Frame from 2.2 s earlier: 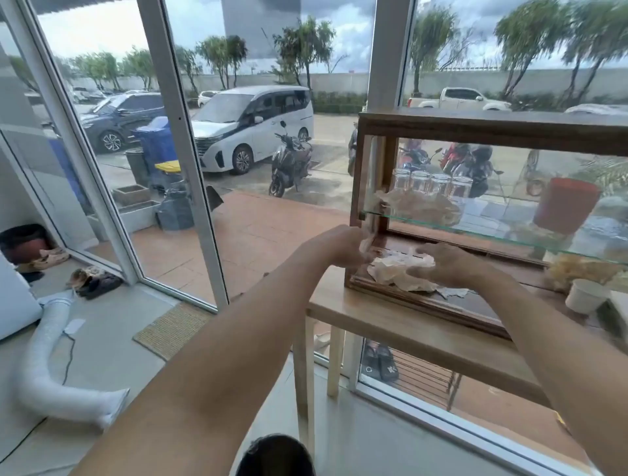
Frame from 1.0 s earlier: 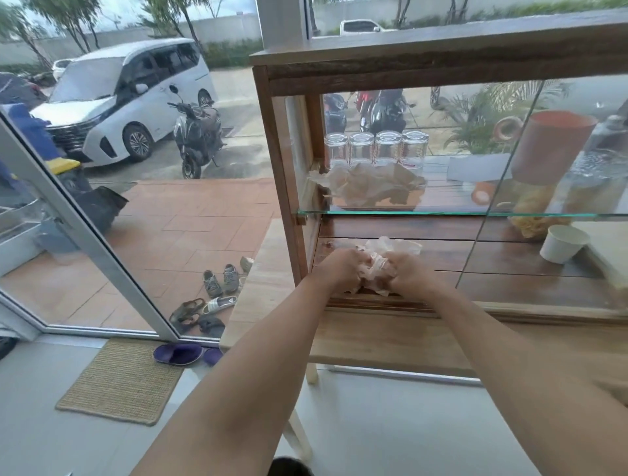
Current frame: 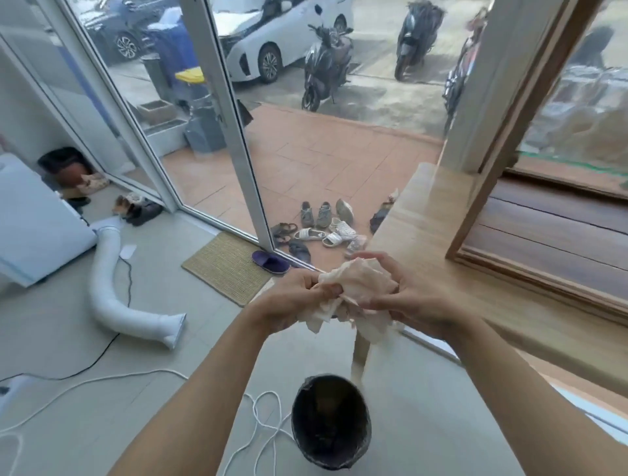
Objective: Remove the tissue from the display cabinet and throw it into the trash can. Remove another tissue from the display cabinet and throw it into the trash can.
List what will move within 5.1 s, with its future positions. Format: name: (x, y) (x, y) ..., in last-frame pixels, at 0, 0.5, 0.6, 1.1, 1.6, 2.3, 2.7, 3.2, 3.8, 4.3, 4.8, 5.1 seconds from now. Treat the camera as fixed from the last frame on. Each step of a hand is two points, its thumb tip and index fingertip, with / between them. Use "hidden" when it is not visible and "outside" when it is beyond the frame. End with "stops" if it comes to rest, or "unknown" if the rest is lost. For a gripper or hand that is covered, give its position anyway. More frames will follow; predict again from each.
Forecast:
crumpled white tissue: (355, 292) (313, 357) (315, 370) (325, 406) (320, 405) (327, 421) stops
crumpled beige tissue: (584, 133) (584, 133) (584, 133) (584, 133) (584, 133) (584, 133) (584, 133) (584, 133) (621, 133) outside (391, 262) (310, 338)
left hand: (342, 287)/(341, 304) (302, 355)/(305, 365) (307, 373)/(309, 379) (316, 407)/(321, 409) (314, 402)/(304, 400) (272, 290)/(272, 293) (369, 206)/(366, 193) (622, 153)/(618, 118) (609, 154)/(605, 100) outside (381, 259)/(380, 262) (304, 331)/(309, 338)
right hand: (360, 305)/(352, 260) (313, 355)/(309, 339) (317, 368)/(313, 355) (325, 404)/(322, 395) (321, 398)/(324, 382) (296, 296)/(299, 284) (397, 214)/(399, 190) outside outside outside (395, 261)/(389, 259) (307, 331)/(309, 336)

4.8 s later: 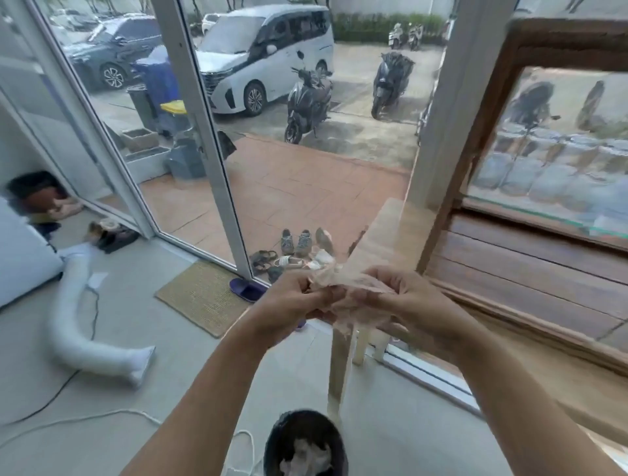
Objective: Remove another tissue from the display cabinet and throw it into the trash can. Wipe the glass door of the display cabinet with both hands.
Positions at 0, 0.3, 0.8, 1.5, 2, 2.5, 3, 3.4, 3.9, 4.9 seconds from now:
crumpled beige tissue: (351, 294) (279, 370) (290, 441) (295, 457) (295, 457) hidden hidden hidden hidden hidden
left hand: (342, 292)/(343, 294) (273, 364)/(278, 371) (287, 444)/(285, 443) (278, 423)/(272, 422) (248, 299)/(247, 304) (460, 228)/(463, 225) outside outside outside (539, 149)/(543, 134)
right hand: (352, 294)/(348, 292) (276, 363)/(279, 369) (292, 435)/(293, 435) (295, 415)/(301, 405) (273, 299)/(278, 289) (540, 224)/(549, 208) outside outside outside outside

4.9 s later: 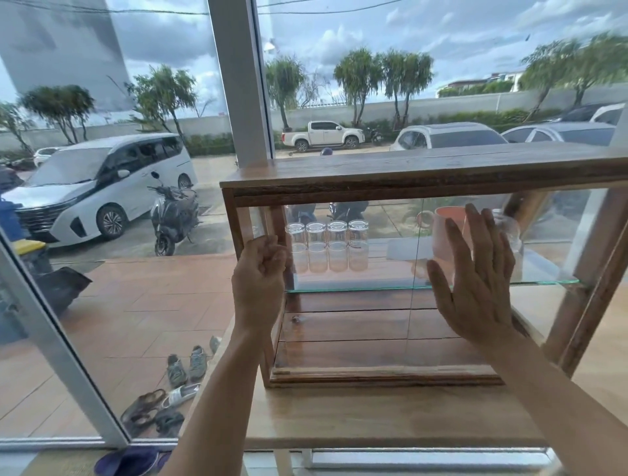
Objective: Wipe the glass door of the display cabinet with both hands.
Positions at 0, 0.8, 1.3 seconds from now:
sliding glass cabinet door: (358, 287) (345, 287) (341, 289)
left hand: (282, 253)/(280, 243) (334, 310)/(319, 227) (313, 306)/(295, 230)
right hand: (435, 256)/(453, 217) (361, 308)/(356, 233) (338, 309)/(334, 238)

